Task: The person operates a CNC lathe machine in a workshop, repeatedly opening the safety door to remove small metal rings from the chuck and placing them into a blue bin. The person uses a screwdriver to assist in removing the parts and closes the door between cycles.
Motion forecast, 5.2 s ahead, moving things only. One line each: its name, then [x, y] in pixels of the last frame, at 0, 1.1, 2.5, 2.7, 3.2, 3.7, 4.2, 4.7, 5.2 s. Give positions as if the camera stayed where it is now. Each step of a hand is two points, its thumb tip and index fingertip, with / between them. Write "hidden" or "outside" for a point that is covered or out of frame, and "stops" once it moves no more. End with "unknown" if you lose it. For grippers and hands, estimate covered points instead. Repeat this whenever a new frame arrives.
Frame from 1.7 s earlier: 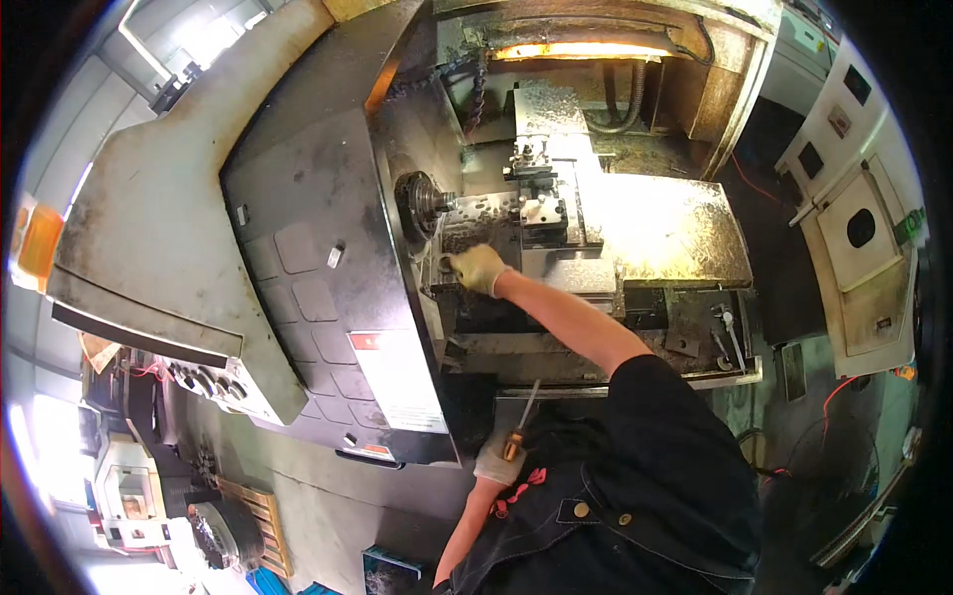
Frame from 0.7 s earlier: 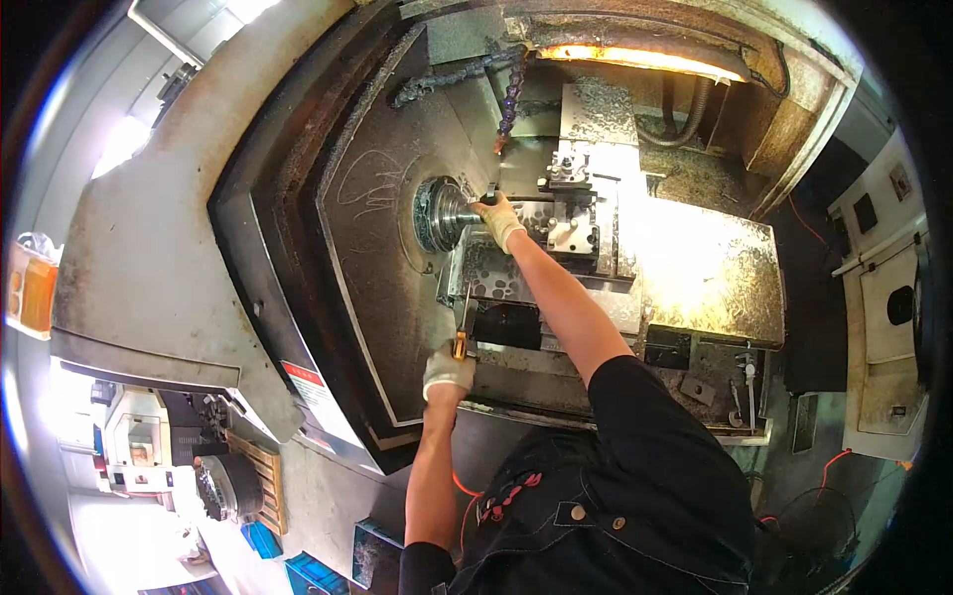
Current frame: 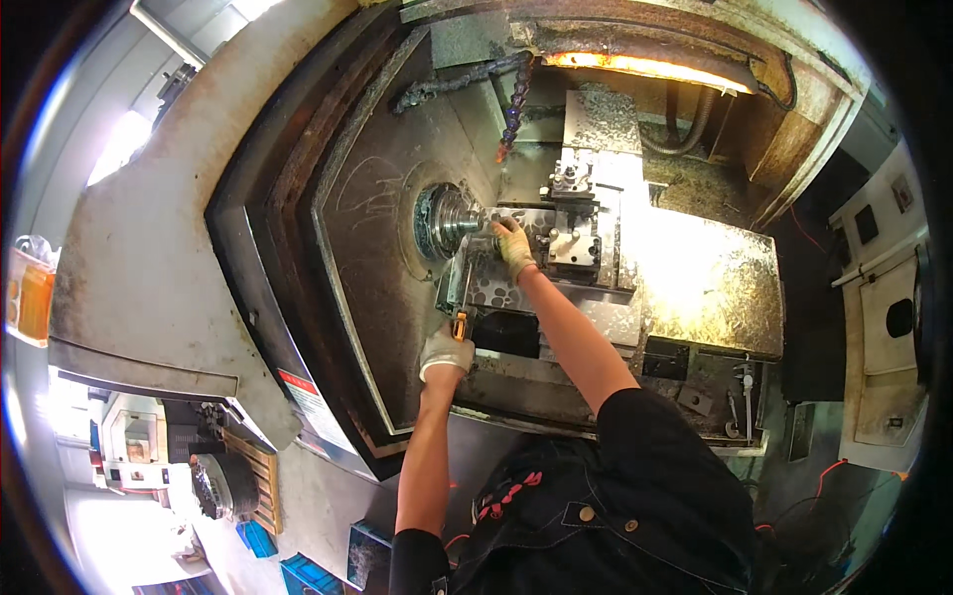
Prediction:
orange-handled screwdriver: [462, 311] [314, 497] [263, 435] [270, 431] [342, 467] [444, 547] [425, 546] outside outside
gray sliding lathe door with clean warning label: [271, 295] [271, 295] [271, 295] [286, 375] [332, 350] [476, 333] [565, 260] hidden hidden
small metal ring: [499, 222] [482, 216] [472, 225] [472, 225] [472, 225] hidden hidden hidden hidden
small metal ring: [499, 242] hidden hidden hidden hidden hidden hidden [364, 514] outside
left hand: [462, 339]/[455, 330] [320, 499]/[309, 483] [275, 446]/[264, 427] [281, 449]/[272, 431] [360, 479]/[347, 468] [456, 563]/[449, 556] [440, 559]/[430, 553] outside outside
right hand: [489, 222]/[492, 219] [489, 211]/[495, 205] [477, 297]/[472, 277] [433, 447]/[420, 428] [417, 463]/[410, 444] [570, 500]/[569, 490] [578, 471]/[574, 479] [363, 501]/[365, 503] outside

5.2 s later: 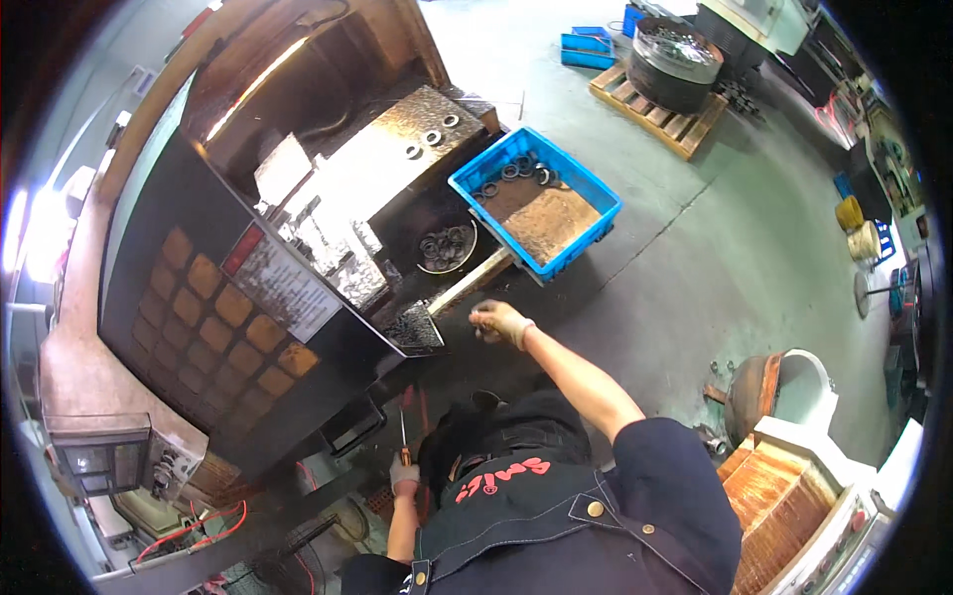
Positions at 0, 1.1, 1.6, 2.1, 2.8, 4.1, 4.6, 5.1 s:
orange-handled screwdriver: [404, 443] [418, 447] [450, 412] [502, 303] [488, 305] [393, 428] [378, 446] [367, 485]
dark sliding lathe door with grimy warning label: [216, 327] [216, 327] [216, 327] [216, 327] [216, 327] [217, 330] [215, 348] [200, 367]
small metal ring: [482, 324] [552, 195] [535, 192] [515, 190] stops
small metal ring: [542, 176] [542, 176] [539, 174] [551, 192] [523, 209] hidden hidden hidden
left hand: [412, 464]/[398, 450] [429, 455]/[422, 452] [468, 427]/[461, 415] [505, 322]/[506, 311] [490, 332]/[485, 319] [413, 434]/[398, 425] [393, 453]/[381, 444] [386, 481]/[371, 477]
right hand: [471, 316]/[470, 316] [555, 199]/[561, 176] [537, 182]/[540, 169] [560, 198]/[555, 192] [534, 207]/[523, 211] [392, 327]/[388, 330] [370, 340]/[363, 350] [316, 388]/[320, 399]

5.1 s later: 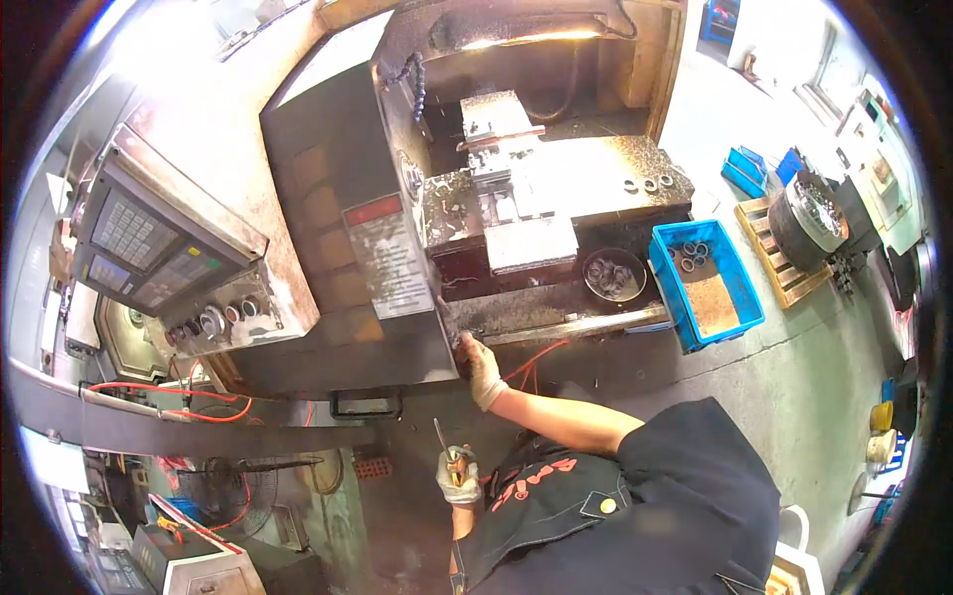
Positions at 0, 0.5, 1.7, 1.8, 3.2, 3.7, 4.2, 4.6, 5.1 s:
orange-handled screwdriver: [450, 457] [469, 303] [440, 270] [439, 270] [425, 266] [429, 271] [429, 253] [418, 232] [418, 213]
dark sliding lathe door with grimy warning label: [350, 238] [291, 180] stops
small metal ring: hidden hidden [438, 174] [438, 173] [427, 167] [430, 190] [440, 197] [435, 190] [428, 186]
small metal ring: hidden [417, 176] [422, 180] [423, 181] [416, 175] [425, 188] [431, 192] stops
left hand: [473, 462]/[461, 451] [473, 328]/[467, 321] [446, 288]/[439, 286] [445, 289]/[438, 287] [438, 278]/[427, 276] [441, 283]/[431, 279] [441, 267]/[432, 263] [424, 248]/[415, 249] [421, 229]/[413, 230]
right hand: [465, 336]/[455, 349] [511, 316]/[509, 333] [422, 177]/[431, 179] [420, 180]/[430, 180] [416, 184]/[424, 175] [424, 195]/[430, 188] [432, 197]/[434, 201] [428, 187]/[427, 189] [427, 185]/[424, 187]

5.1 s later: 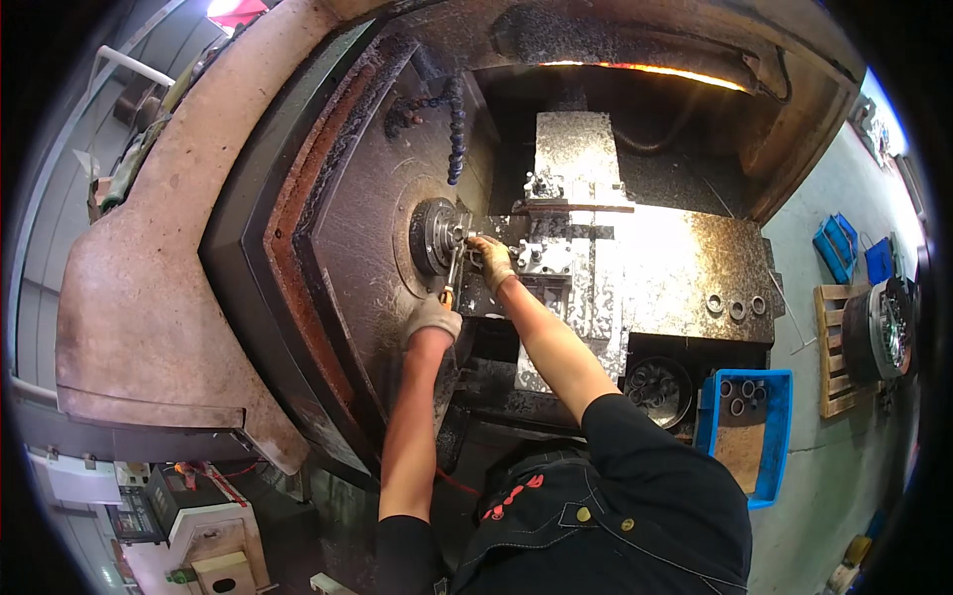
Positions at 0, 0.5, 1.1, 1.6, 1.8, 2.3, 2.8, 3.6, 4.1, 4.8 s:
orange-handled screwdriver: [450, 287] [456, 292] [458, 295] [458, 313] [460, 363] [364, 512] [271, 445] [263, 450] [286, 437] [337, 480]
dark sliding lathe door with grimy warning label: [264, 309] [264, 309] [264, 309] [264, 309] [264, 309] [264, 309] [264, 309] [264, 309] [282, 394] [321, 432]
left hand: [448, 313]/[441, 306] [452, 319]/[443, 311] [453, 321]/[445, 314] [458, 342]/[450, 329] [466, 385]/[457, 373] [388, 509]/[381, 503] [279, 462]/[262, 440] [272, 445]/[255, 432] [297, 437]/[276, 429] [365, 487]/[341, 464]
right hand: [473, 236]/[470, 236] [475, 233]/[473, 234] [473, 232]/[473, 231] [465, 234]/[466, 233] [459, 239]/[460, 236] [473, 224]/[475, 225] [471, 224]/[475, 220] [470, 232]/[473, 221] [434, 444]/[423, 427] [446, 494]/[447, 458]

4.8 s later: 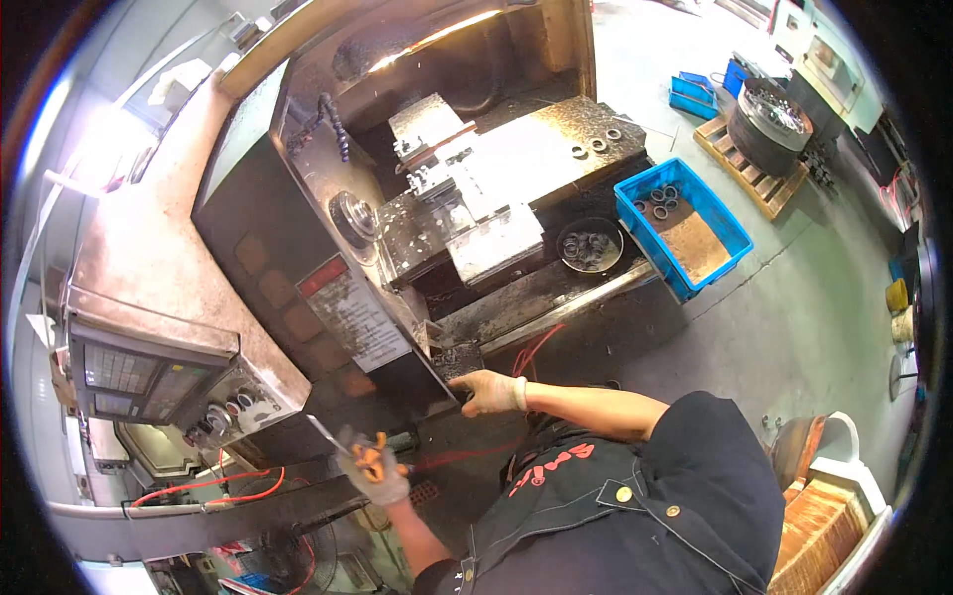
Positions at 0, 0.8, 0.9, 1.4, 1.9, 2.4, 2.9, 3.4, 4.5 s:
orange-handled screwdriver: [353, 455] [539, 358] [542, 358] [677, 399] [645, 486] [596, 547] outside [625, 577] [678, 424]
dark sliding lathe door with grimy warning label: [298, 290] [521, 170] [529, 195] [529, 195] [529, 195] [529, 195] [529, 195] hidden hidden
small metal ring: hidden [659, 297] [687, 311] [747, 367] [727, 492] [619, 575] outside hidden hidden
left hand: [386, 450]/[349, 431] [561, 378]/[545, 333] [565, 377]/[553, 331] [663, 411]/[670, 401] [624, 491]/[631, 482] [577, 544]/[591, 538] [532, 592]/[544, 586] [616, 570]/[625, 566] [665, 421]/[667, 415]
right hand: [470, 412]/[450, 383] [658, 311]/[648, 294] [680, 313]/[677, 298] [766, 356]/[747, 357] [740, 496]/[734, 491] [640, 577]/[630, 567] outside outside outside

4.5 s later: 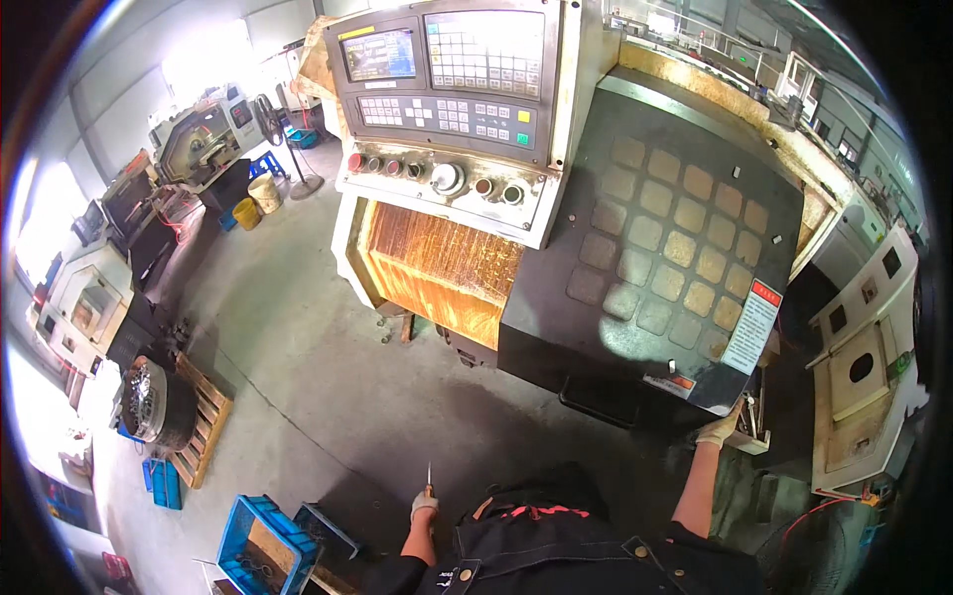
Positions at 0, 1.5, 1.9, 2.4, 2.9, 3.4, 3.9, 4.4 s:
orange-handled screwdriver: [429, 485] [429, 475] [426, 491] [531, 448] [568, 393] [558, 363] [582, 311] [601, 280]
gray sliding lathe door with clean warning label: [663, 253] [620, 219] [590, 207] [590, 209] [594, 181] [622, 147] stops
small metal ring: hidden hidden hidden hidden [619, 214] [619, 214] [607, 220] [610, 233]
small metal ring: hidden [624, 345] [591, 332] [580, 332] [595, 302] [607, 277] [612, 222] [606, 233]
left hand: [432, 500]/[428, 498] [435, 492]/[432, 482] [429, 504]/[425, 500] [531, 464]/[521, 447] [563, 403]/[558, 390] [564, 380]/[555, 367] [585, 326]/[572, 317] [600, 289]/[588, 282]
right hand: [740, 396]/[732, 383] [620, 347]/[609, 344] [587, 335]/[578, 331] [577, 336]/[574, 333] [541, 341]/[530, 339] [601, 278]/[592, 278] [602, 215]/[607, 221] [604, 229]/[598, 234]

